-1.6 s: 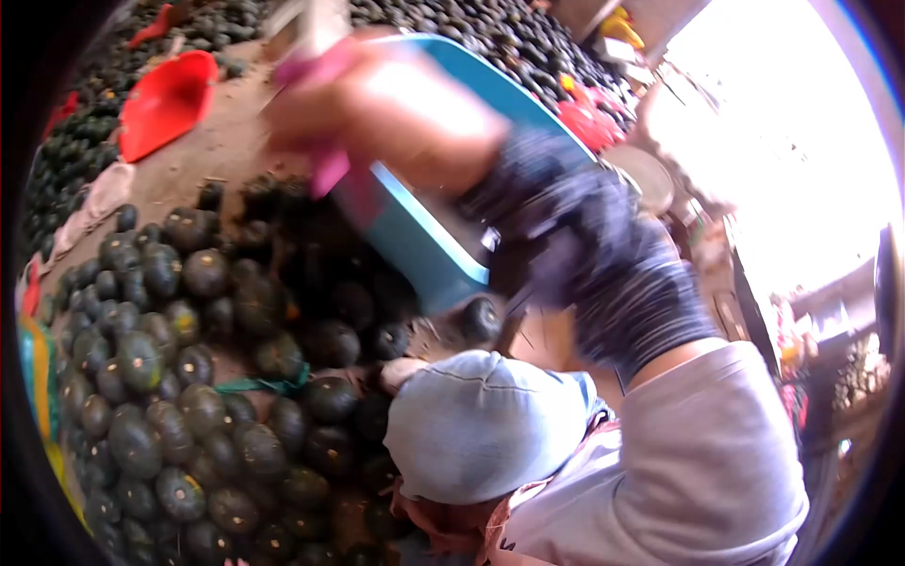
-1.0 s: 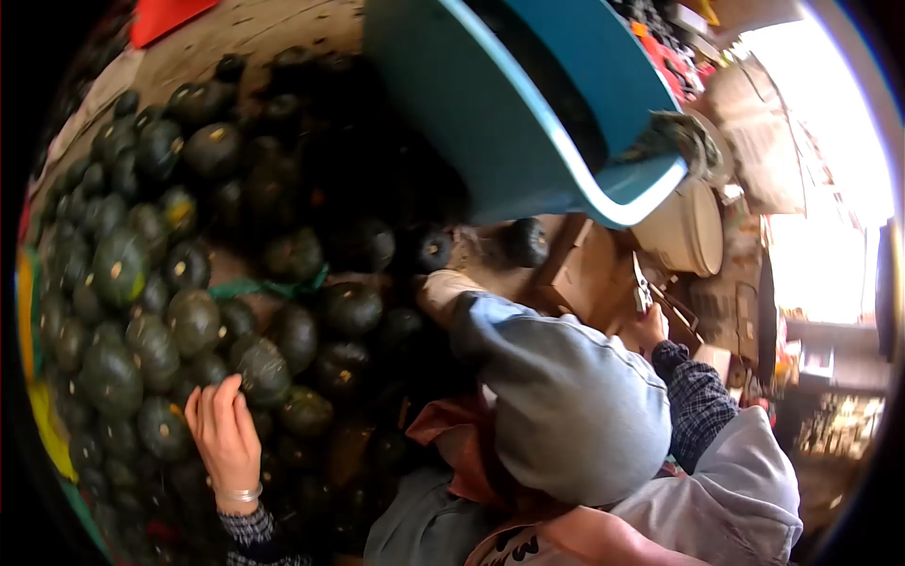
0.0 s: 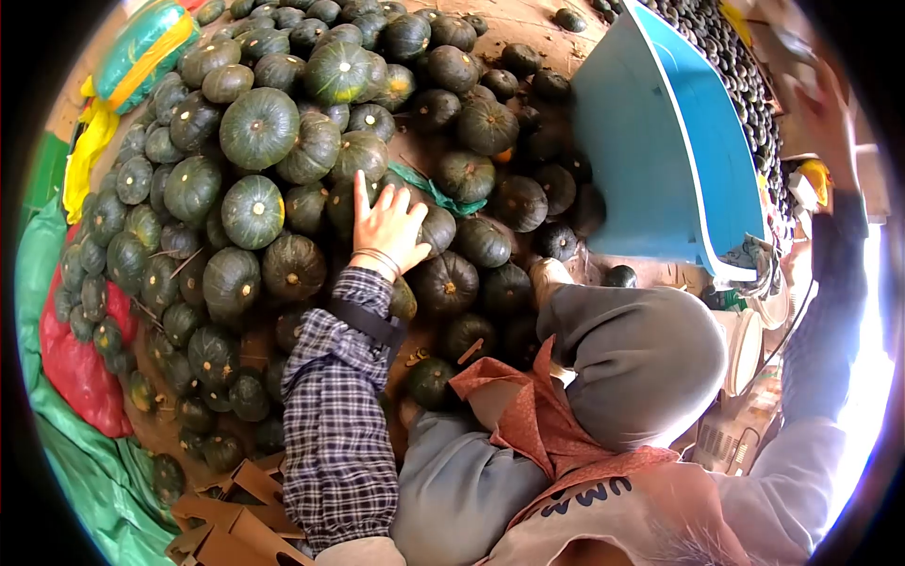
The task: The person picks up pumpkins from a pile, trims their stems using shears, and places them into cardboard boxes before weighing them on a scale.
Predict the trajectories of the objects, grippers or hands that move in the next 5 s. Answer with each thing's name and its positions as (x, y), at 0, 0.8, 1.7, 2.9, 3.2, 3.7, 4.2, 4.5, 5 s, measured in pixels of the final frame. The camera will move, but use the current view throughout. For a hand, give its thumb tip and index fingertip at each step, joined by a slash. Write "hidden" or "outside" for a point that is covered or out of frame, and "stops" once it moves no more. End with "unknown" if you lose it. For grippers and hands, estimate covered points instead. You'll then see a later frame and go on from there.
pink-handled pruning shears: (795, 59) (666, 101) (695, 111) (466, 210) (462, 102) (581, 38) (538, 36) (539, 27) (558, 5)
open cardboard box: (785, 78) (577, 91) (518, 199) (508, 300) (485, 299) stops
small dark green pumpkin: hidden hidden (281, 313) (294, 327) (286, 293) (342, 230) (390, 183) (388, 176) (388, 176)
dark green pumpkin: hidden hidden hidden hidden hidden hidden (480, 53) (480, 53) (465, 75)
left hand: (422, 241)/(420, 206) (360, 294)/(339, 248) (228, 282)/(276, 271) (291, 311)/(277, 306) (307, 308)/(288, 272) (344, 246)/(314, 231) (392, 160)/(375, 126) (444, 188)/(428, 196) (460, 100)/(433, 82)
right hand: (812, 98)/(810, 65) (671, 54)/(663, 22) (650, 120)/(663, 69) (505, 204)/(473, 187) (492, 133)/(480, 121) (592, 55)/(596, 60) (561, 56)/(565, 38) (561, 55)/(559, 30) (567, 29)/(578, 3)

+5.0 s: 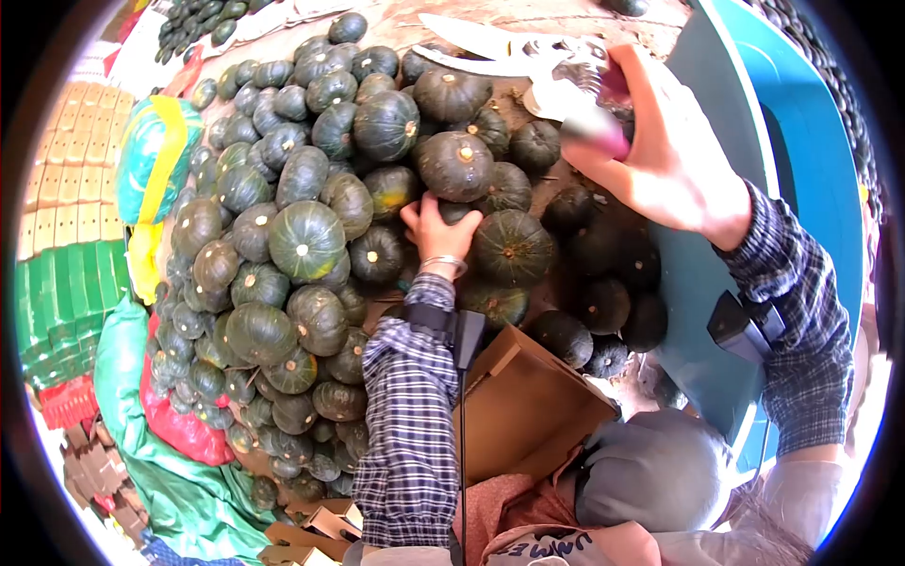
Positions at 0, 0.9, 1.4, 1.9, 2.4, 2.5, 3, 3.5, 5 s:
pink-handled pruning shears: (559, 78) (550, 108) (542, 114) (585, 68) (586, 40) (590, 36) (726, 8) (743, 12) outside
dark green pumpkin: (450, 215) (511, 431) (435, 385) hidden hidden hidden hidden hidden hidden
green pumpkin with orange patch: hidden hidden hidden hidden (545, 251) (545, 253) (549, 344) (546, 443) (546, 443)
striped green pumpkin: hidden (498, 191) (498, 191) (498, 191) (498, 191) (498, 191) (498, 191) hidden (519, 98)
left hand: (473, 207)/(436, 182) (530, 436)/(512, 390) (459, 384)/(432, 331) (532, 274)/(532, 207) (542, 272)/(544, 224) (543, 270)/(538, 227) (549, 409)/(567, 384) (568, 178)/(576, 132) (471, 62)/(511, 59)
right hand: (585, 140)/(602, 60) (578, 176)/(581, 92) (580, 174)/(580, 86) (614, 122)/(643, 84) (604, 93)/(639, 31) (608, 86)/(645, 27) (710, 6)/(670, 19) (726, 9)/(693, 17) outside/(669, 8)

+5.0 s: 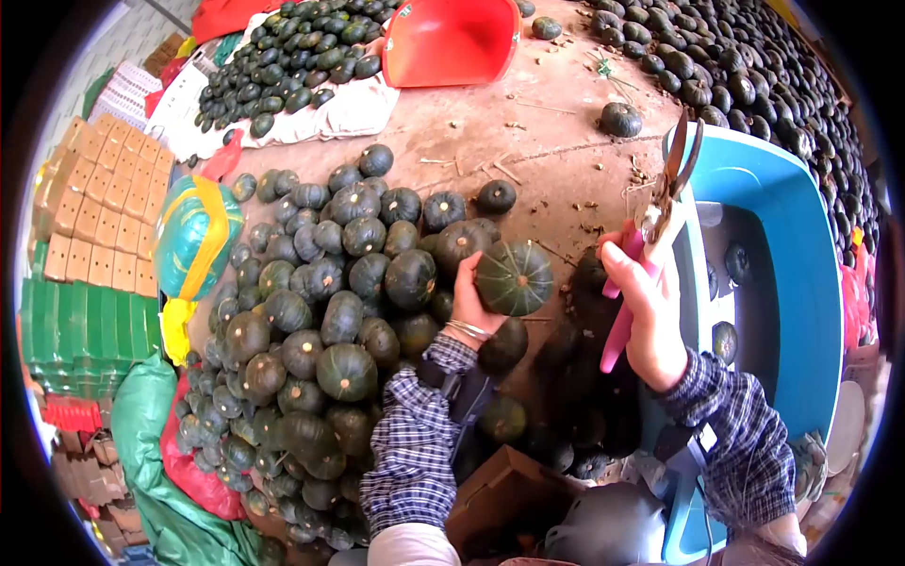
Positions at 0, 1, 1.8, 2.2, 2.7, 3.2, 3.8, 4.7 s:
pink-handled pruning shears: (656, 219) (527, 193) (517, 201) (510, 211) (522, 218) (562, 223) (566, 211) (550, 213)
striped green pumpkin: (513, 277) (475, 528) stops
dark green pumpkin: hidden hidden (469, 539) (472, 558) stops
dark green pumpkin: hidden hidden hidden hidden (362, 239) (398, 553) (466, 563) (444, 552)
left hand: (476, 248)/(508, 244) (389, 357)/(387, 317) (441, 550)/(464, 516) (382, 300)/(370, 257) (376, 249)/(355, 216) (363, 548)/(393, 522) outside/(452, 548) (473, 562)/(462, 557)
right hand: (607, 247)/(621, 235) (530, 240)/(565, 180) (536, 237)/(561, 173) (536, 245)/(554, 185) (557, 242)/(563, 186) (546, 255)/(575, 185) (558, 246)/(576, 186) (550, 248)/(566, 200)

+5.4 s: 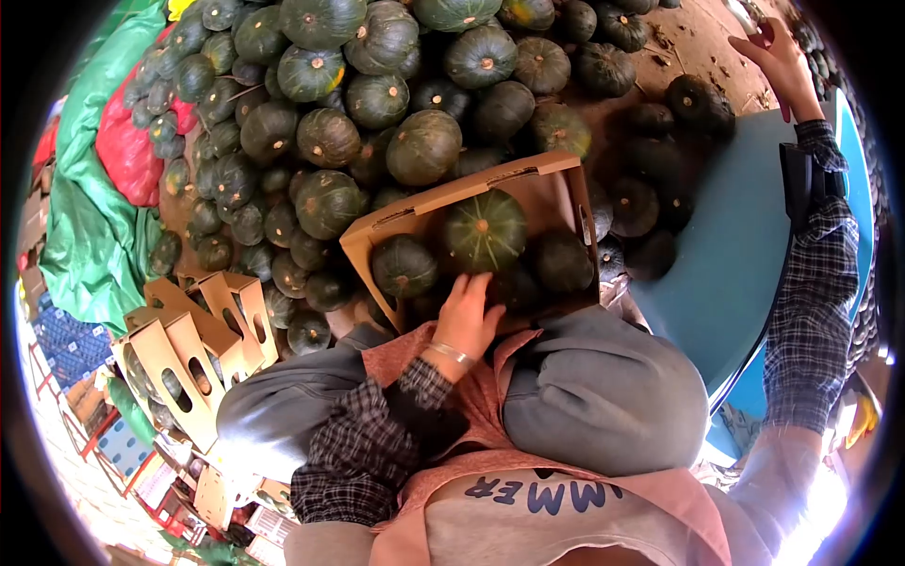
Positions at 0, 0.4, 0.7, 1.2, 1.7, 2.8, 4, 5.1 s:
pink-handled pruning shears: (749, 21) (735, 15) (735, 12) (738, 13) (730, 21) (732, 31) (749, 15) (756, 34)
open cardboard box: (474, 248) (474, 249) (478, 253) (471, 251) (426, 241) (271, 222) (246, 232) (246, 232)
green pumpkin with orange patch: (515, 289) (515, 290) (517, 289) (493, 290) (445, 294) (259, 257) hidden hidden
striped green pumpkin: (484, 229) (477, 236) (480, 236) (475, 226) (450, 205) (267, 212) hidden (229, 246)
dark green pumpkin: (563, 262) (566, 274) (568, 275) (548, 289) (514, 302) (291, 275) hidden (290, 286)
dark green pumpkin: (443, 299) (442, 304) (446, 304) (416, 295) (372, 289) (222, 247) hidden (219, 249)
dark green pumpkin: (404, 266) (406, 265) (408, 265) (393, 240) (363, 210) (219, 201) hidden (206, 210)
left hand: (504, 304)/(489, 281) (486, 303)/(513, 326) (485, 315)/(513, 337) (448, 311)/(454, 306) (375, 323)/(386, 301) (239, 260)/(242, 271) (521, 104)/(477, 49) (193, 256)/(214, 238)
right hand: (735, 34)/(756, 19) (728, 34)/(750, 20) (726, 33)/(749, 23) (730, 36)/(751, 22) (736, 47)/(753, 29) (747, 60)/(756, 21) (753, 43)/(770, 38) (753, 60)/(772, 28)

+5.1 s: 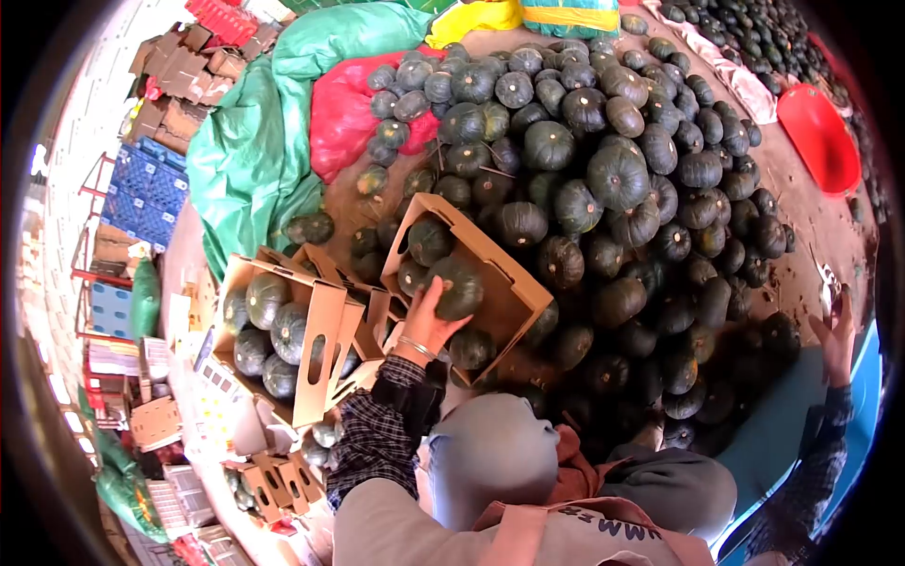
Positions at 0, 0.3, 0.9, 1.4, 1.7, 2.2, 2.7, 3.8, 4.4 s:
pink-handled pruning shears: (829, 294) (819, 324) (739, 366) (752, 362) (759, 375) (642, 546) outside hidden (774, 401)
open cardboard box: hidden hidden hidden hidden hidden hidden outside hidden (702, 272)
striped green pumpkin: (454, 289) (482, 294) (482, 294) (482, 294) hidden hidden hidden hidden hidden
left hand: (435, 275)/(445, 272) (457, 300)/(453, 290) (461, 297)/(460, 283) (413, 245)/(424, 250) (525, 245)/(529, 203) unknown
right hand: (821, 313)/(840, 288) (798, 353)/(826, 313) (755, 393)/(697, 373) (769, 394)/(706, 380) (757, 396)/(715, 382) unknown

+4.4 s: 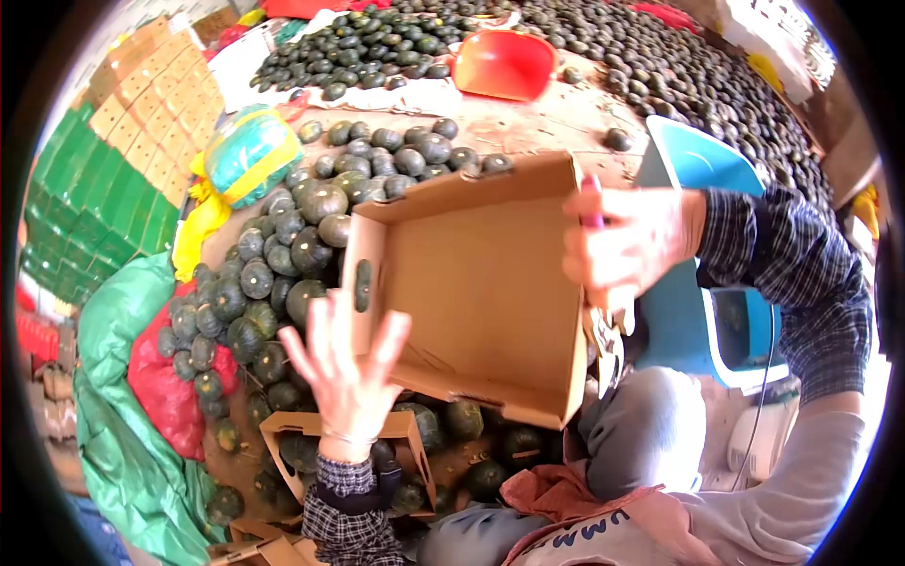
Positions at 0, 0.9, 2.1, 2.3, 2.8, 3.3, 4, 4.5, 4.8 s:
pink-handled pruning shears: (601, 304) (645, 122) (622, 139) (620, 139) (608, 145) (605, 154) (601, 156) (610, 142) (603, 147)
open cardboard box: (467, 290) (516, 331) (548, 350) stops
small dark green pumpkin: hidden hidden (522, 206) (522, 206) (512, 217) (569, 167) (573, 145) (544, 218) (520, 272)
gray-green pumpkin: hidden hidden hidden hidden hidden hidden hidden (453, 147) (416, 172)
left hand: (398, 368)/(383, 316) (566, 381)/(570, 368) (427, 202)/(434, 186) (471, 193)/(472, 161) (514, 214)/(497, 208) (531, 156)/(555, 151) (548, 143)/(545, 143) (549, 328)/(563, 301) (420, 181)/(407, 159)
right hand: (600, 271)/(593, 270) (640, 128)/(631, 132) (626, 164)/(626, 125) (626, 161)/(627, 125) (627, 165)/(625, 134) (625, 173)/(623, 140) (626, 165)/(628, 153) (622, 157)/(628, 144) (621, 160)/(623, 143)

